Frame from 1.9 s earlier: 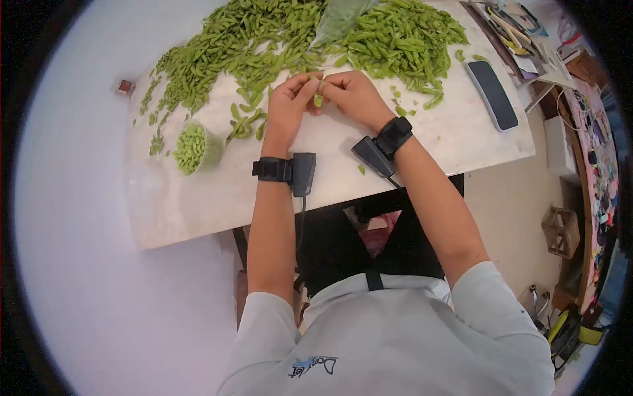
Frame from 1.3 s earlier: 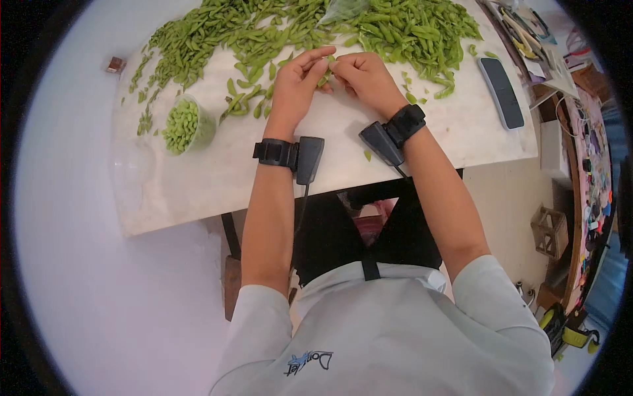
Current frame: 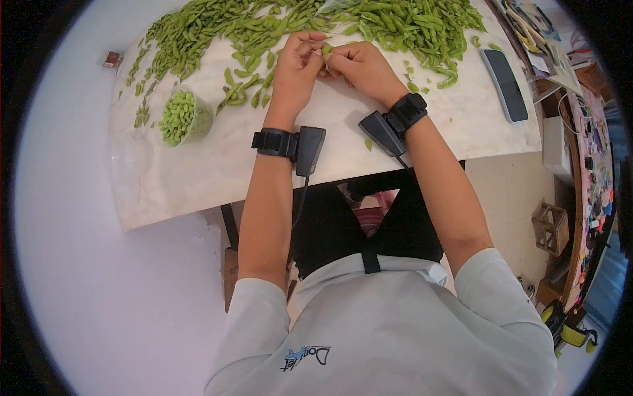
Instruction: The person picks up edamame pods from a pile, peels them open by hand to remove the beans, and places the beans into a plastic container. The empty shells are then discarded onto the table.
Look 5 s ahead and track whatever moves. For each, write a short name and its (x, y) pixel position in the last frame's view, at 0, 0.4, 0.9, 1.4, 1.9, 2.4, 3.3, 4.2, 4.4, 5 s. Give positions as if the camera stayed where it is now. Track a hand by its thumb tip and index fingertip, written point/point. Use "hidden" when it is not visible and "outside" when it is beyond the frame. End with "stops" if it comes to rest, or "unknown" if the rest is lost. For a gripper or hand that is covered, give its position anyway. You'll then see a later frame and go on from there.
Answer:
green edamame pod: (326, 51) (323, 59) (333, 51) (330, 61) (338, 57) (339, 64) (334, 71) (335, 57) stops
left hand: (319, 52)/(322, 37) (313, 51)/(325, 42) (318, 43)/(323, 38) (324, 49)/(322, 38) (332, 54)/(328, 42) (334, 53)/(333, 48) (327, 61)/(327, 60) (329, 52)/(332, 43) (324, 52)/(329, 40) (314, 48)/(323, 33)
right hand: (328, 61)/(333, 74) (329, 55)/(333, 74) (324, 50)/(331, 66) (332, 48)/(336, 59) (339, 42)/(343, 59) (338, 43)/(343, 62) (330, 54)/(335, 71) (344, 39)/(346, 60) stops

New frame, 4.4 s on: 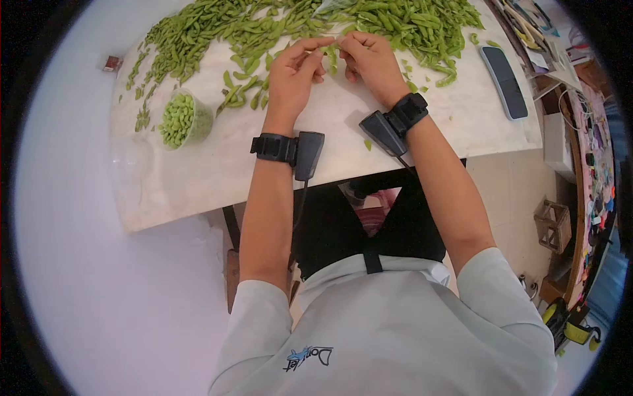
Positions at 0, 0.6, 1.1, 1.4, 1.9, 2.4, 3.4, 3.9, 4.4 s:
green edamame pod: hidden hidden hidden hidden hidden hidden outside (320, 29) (310, 31)
left hand: (321, 53)/(326, 41) (311, 49)/(320, 34) (282, 49)/(288, 37) (163, 115)/(164, 108) (145, 121)/(142, 109) (263, 35)/(263, 34) outside (320, 29)/(323, 22) (324, 30)/(322, 28)
right hand: (341, 38)/(342, 58) (339, 39)/(342, 59) (342, 35)/(345, 54) (339, 39)/(344, 57) (336, 42)/(340, 59) (344, 36)/(328, 43) (345, 33)/(340, 35) (333, 40)/(336, 62) (333, 37)/(331, 56)

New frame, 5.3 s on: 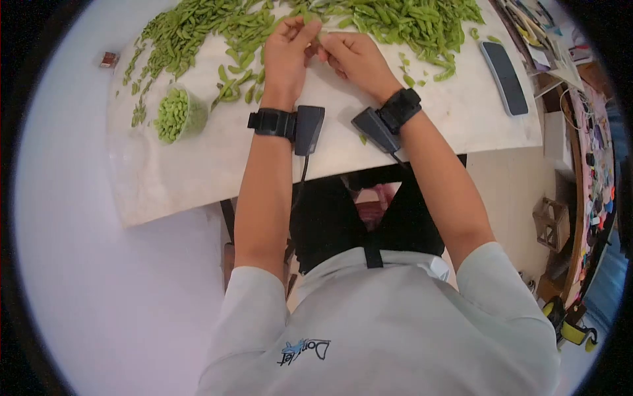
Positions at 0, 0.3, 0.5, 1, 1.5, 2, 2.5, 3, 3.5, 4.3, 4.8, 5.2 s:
green edamame pod: (315, 26) (319, 31) (319, 31) (319, 37) (328, 35) (335, 30) (337, 27) (335, 24) (335, 21) (335, 25) (349, 21) (354, 20)
left hand: (316, 23)/(312, 24) (312, 24)/(315, 19) (316, 25)/(323, 21) (306, 25)/(311, 23) (315, 26)/(323, 18) (334, 35)/(333, 25) (335, 34)/(334, 32) (332, 32)/(332, 28) (331, 30)/(326, 22) (336, 38)/(330, 20) (333, 62)/(330, 51) (354, 126)/(350, 109)
right hand: (324, 39)/(326, 62) (323, 41)/(327, 64) (323, 43)/(329, 64) (327, 39)/(334, 62) (336, 31)/(339, 55) (342, 28)/(343, 51) (345, 27)/(347, 53) (342, 28)/(347, 52) (340, 28)/(346, 52) (345, 29)/(345, 50) (359, 23)/(354, 42) (367, 19)/(361, 37)

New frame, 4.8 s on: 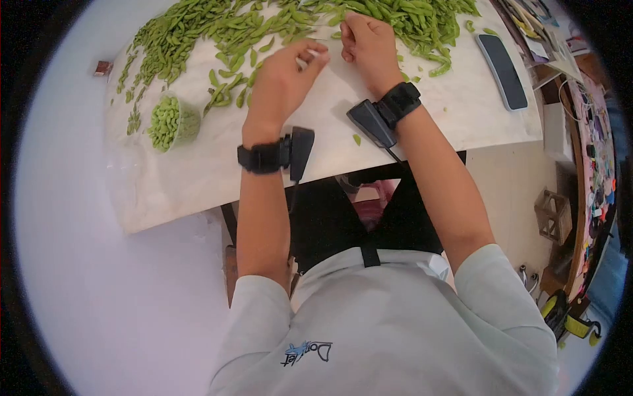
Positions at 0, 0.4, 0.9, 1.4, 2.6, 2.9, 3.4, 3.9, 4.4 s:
green edamame pod: (337, 19) (343, 18) (342, 18) (340, 19) (332, 22) (323, 23) (303, 25) (310, 39) (316, 38)
left hand: (323, 61)/(320, 50) (348, 127)/(343, 110) (304, 126)/(298, 119) (290, 135)/(284, 125) (210, 45)/(206, 49) (315, 15)/(322, 21) (307, 32)/(306, 21) (309, 32)/(309, 17) (312, 35)/(310, 15)
right hand: (348, 20)/(344, 40) (356, 15)/(351, 35) (354, 18)/(352, 41) (350, 19)/(347, 40) (341, 23)/(341, 44) (331, 29)/(331, 52) (310, 44)/(321, 60) (318, 37)/(323, 57) (324, 34)/(330, 58)

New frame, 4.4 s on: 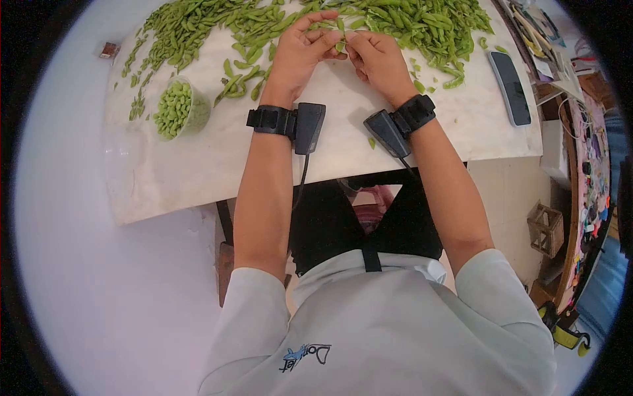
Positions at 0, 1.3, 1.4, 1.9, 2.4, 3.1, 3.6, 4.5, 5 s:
green edamame pod: (341, 39) (338, 46) (338, 45) (336, 45) (337, 53) (345, 50) (348, 45) (351, 33) (343, 27)
left hand: (339, 36)/(338, 16) (326, 29)/(326, 22) (328, 29)/(328, 22) (329, 28)/(336, 32) (335, 32)/(333, 44) (334, 30)/(339, 41) (342, 33)/(346, 31) (172, 83)/(169, 82) (333, 14)/(334, 22)
right hand: (351, 36)/(353, 60) (338, 40)/(338, 53) (338, 40)/(340, 51) (335, 41)/(338, 52) (335, 43)/(338, 55) (345, 37)/(344, 56) (353, 31)/(350, 50) (357, 27)/(355, 51) (350, 29)/(350, 47)

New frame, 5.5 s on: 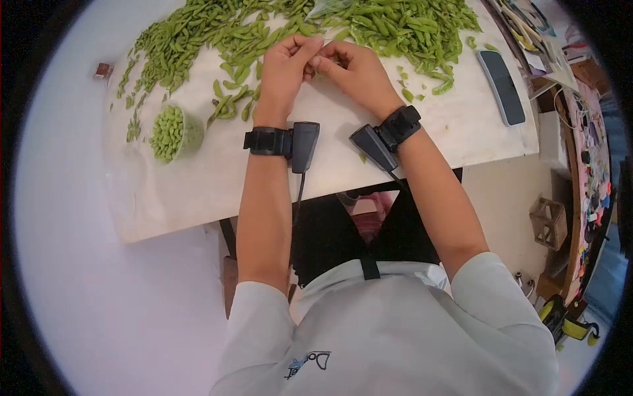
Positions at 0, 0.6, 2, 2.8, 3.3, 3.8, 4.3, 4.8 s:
green edamame pod: (318, 54) (321, 54) (325, 54) (326, 42) (332, 51) hidden hidden hidden
left hand: (318, 41)/(320, 48) (320, 41)/(318, 54) (319, 40)/(321, 53) (333, 49)/(326, 31) (329, 48)/(331, 39) (263, 50)/(258, 42) (138, 135)/(148, 132) (210, 86)/(203, 81)
right hand: (316, 62)/(322, 64) (324, 59)/(329, 60) (329, 50)/(331, 61) (344, 39)/(343, 60) (340, 43)/(337, 61) (386, 24)/(378, 17) (352, 37)/(343, 35) (350, 40)/(342, 39)

